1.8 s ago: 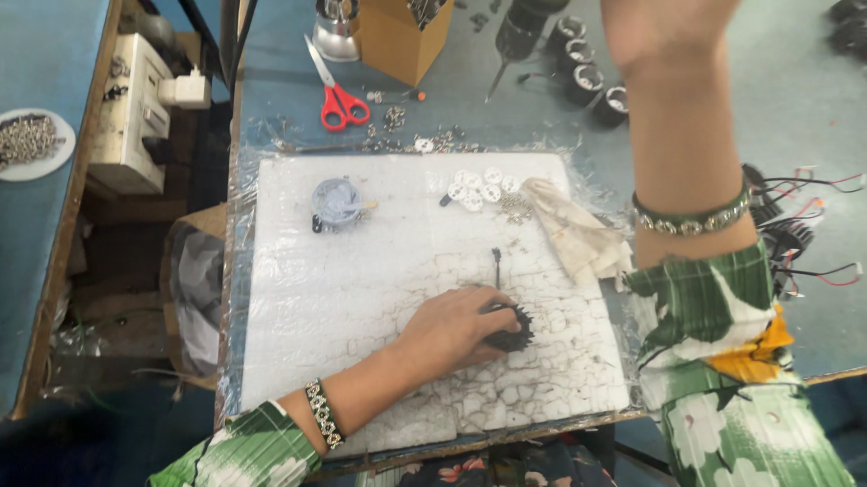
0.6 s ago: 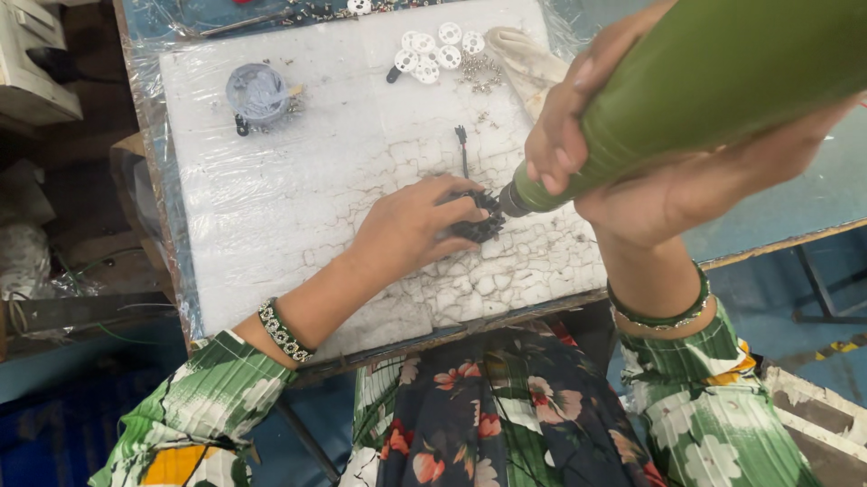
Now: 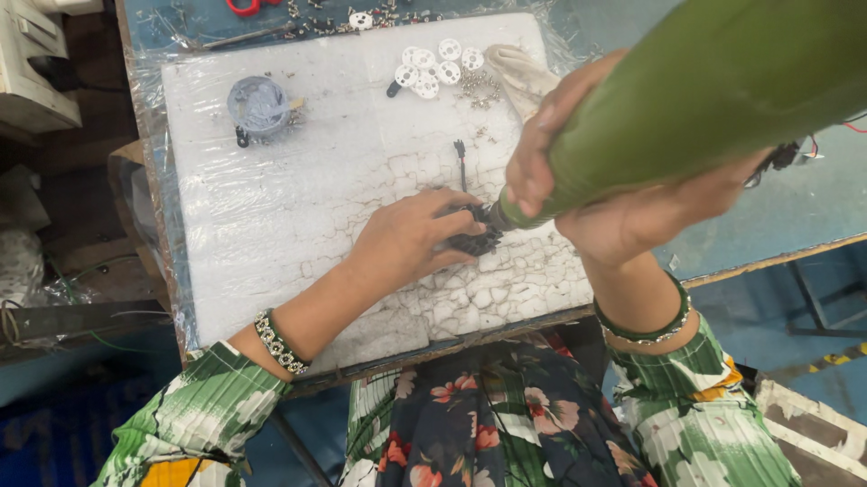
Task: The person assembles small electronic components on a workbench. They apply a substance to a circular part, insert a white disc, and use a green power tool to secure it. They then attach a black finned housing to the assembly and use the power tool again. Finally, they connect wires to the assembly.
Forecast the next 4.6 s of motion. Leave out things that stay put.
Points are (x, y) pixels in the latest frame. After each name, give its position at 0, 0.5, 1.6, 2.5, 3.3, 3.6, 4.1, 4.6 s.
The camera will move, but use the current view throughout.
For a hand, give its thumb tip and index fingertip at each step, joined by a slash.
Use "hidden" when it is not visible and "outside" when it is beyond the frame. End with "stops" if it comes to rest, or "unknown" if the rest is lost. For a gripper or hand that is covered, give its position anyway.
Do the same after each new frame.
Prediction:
green electric screwdriver: (684, 108) (680, 89) (765, 55) (639, 13) outside outside outside (730, 52)
tiny metal screw: hidden hidden hidden (433, 135) (483, 151) (488, 148) (492, 150) (485, 218)
left hand: (467, 263)/(475, 232) (463, 261)/(472, 229) (476, 130)/(473, 120) (428, 127)/(431, 127) (474, 159)/(468, 118) (480, 155)/(475, 110) (487, 154)/(483, 112) (470, 270)/(481, 177)
right hand: (790, 166)/(558, 131) (744, 158)/(537, 131) (861, 104)/(652, 94) (720, 64)/(546, 57) outside outside outside outside/(617, 93)

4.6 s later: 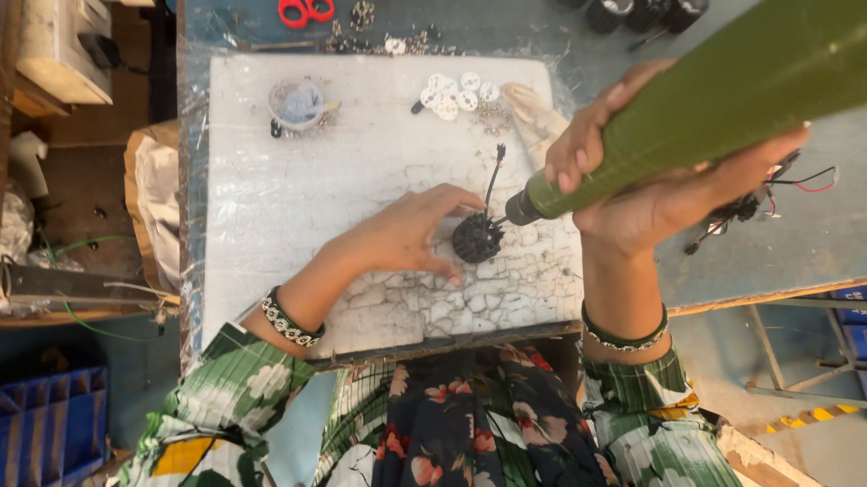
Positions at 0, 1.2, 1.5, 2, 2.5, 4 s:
green electric screwdriver: (704, 108) (627, 120) (652, 117) (673, 162) (667, 168) outside
left hand: (466, 280)/(485, 197) (473, 274)/(479, 214) (474, 274)/(485, 215) (476, 274)/(484, 215) (477, 274)/(485, 217) (468, 257)/(491, 197)
right hand: (817, 164)/(615, 131) (684, 145)/(522, 142) (721, 167)/(556, 129) (787, 211)/(615, 156) (781, 220)/(615, 160) (510, 202)/(471, 199)

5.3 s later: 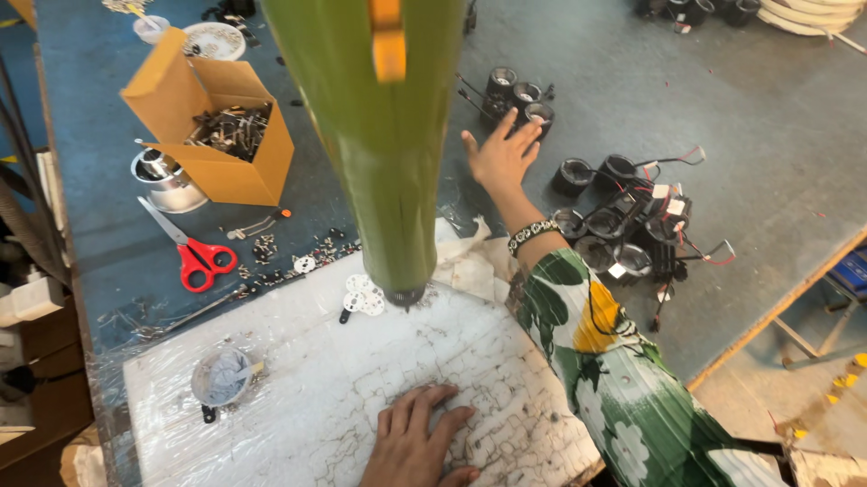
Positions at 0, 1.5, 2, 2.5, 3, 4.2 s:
black finned housing with cable: (538, 119) (496, 85) (507, 100) (475, 79) (489, 73) hidden
left hand: (478, 472)/(463, 413) (459, 441)/(463, 430) (466, 437)/(466, 428) (463, 434)/(469, 424) (459, 474)/(458, 413) (585, 320)/(588, 270)
right hand: (450, 115)/(524, 81) (479, 45)/(501, 31) (495, 88)/(505, 81) (441, 56)/(450, 35) outside (627, 359)/(635, 348)

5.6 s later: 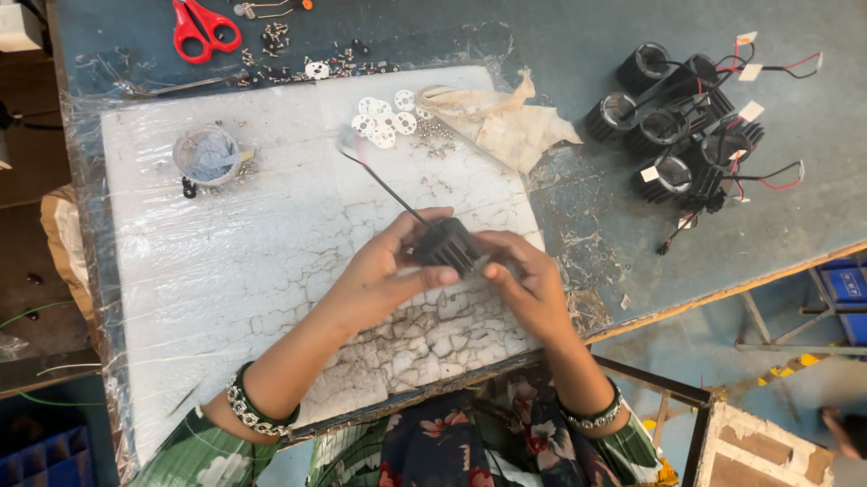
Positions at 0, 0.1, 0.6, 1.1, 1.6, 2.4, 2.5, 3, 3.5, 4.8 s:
black finned housing with red and black wires: (448, 248) (447, 241) (449, 244) (458, 251) (457, 251) (435, 229) (436, 228) (426, 220) (444, 259) (467, 279)
left hand: (452, 277)/(449, 219) (441, 261)/(451, 214) (453, 282)/(452, 212) (458, 276)/(467, 244) (455, 272)/(465, 244) (428, 255)/(435, 232) (431, 255)/(438, 229) (422, 244)/(431, 215) (430, 283)/(440, 261) (452, 302)/(442, 272)
right hand: (477, 269)/(476, 237) (474, 271)/(479, 245) (474, 274)/(472, 270) (481, 277)/(474, 273) (473, 281)/(472, 274) (465, 291)/(462, 288) (462, 290)/(459, 287) (451, 312)/(465, 314) (448, 342)/(458, 321) (451, 277)/(457, 265)

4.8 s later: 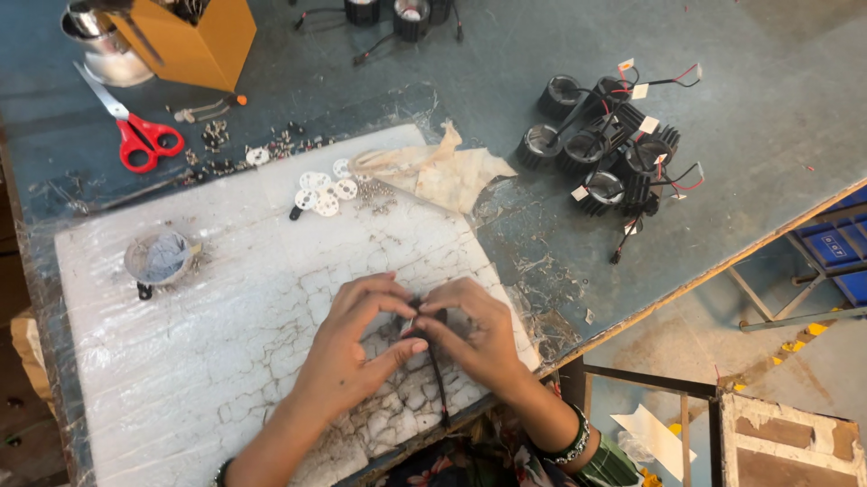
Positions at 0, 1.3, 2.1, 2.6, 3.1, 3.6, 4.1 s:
black finned housing with red and black wires: (425, 325) (423, 333) (419, 340) (417, 344) (426, 332) stops
left hand: (424, 347)/(409, 319) (407, 334)/(403, 319) (392, 347)/(387, 339) (403, 339)/(393, 321) (416, 324)/(404, 319) (419, 333)/(411, 323) (420, 337)/(411, 325)
right hand: (420, 322)/(423, 310) (432, 322)/(434, 316) (428, 347)/(433, 347) (422, 326)/(426, 317) (434, 312)/(437, 307) (434, 315)/(434, 311) (432, 317)/(437, 316)

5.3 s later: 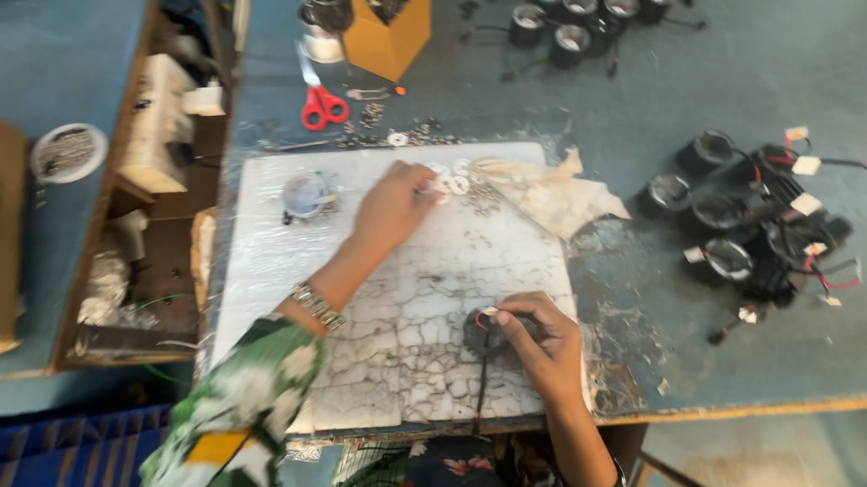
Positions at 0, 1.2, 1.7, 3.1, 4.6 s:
white plastic disc with holes: (436, 189) (469, 264) (487, 292) (476, 319) (484, 322)
left hand: (442, 195)/(435, 175) (460, 266)/(469, 250) (475, 297)/(484, 275) (474, 327)/(475, 307) (478, 325)/(475, 311)
right hand: (505, 317)/(503, 310) (508, 322)/(506, 317) (506, 324)/(504, 319) (495, 323)/(490, 319) (501, 335)/(499, 324)

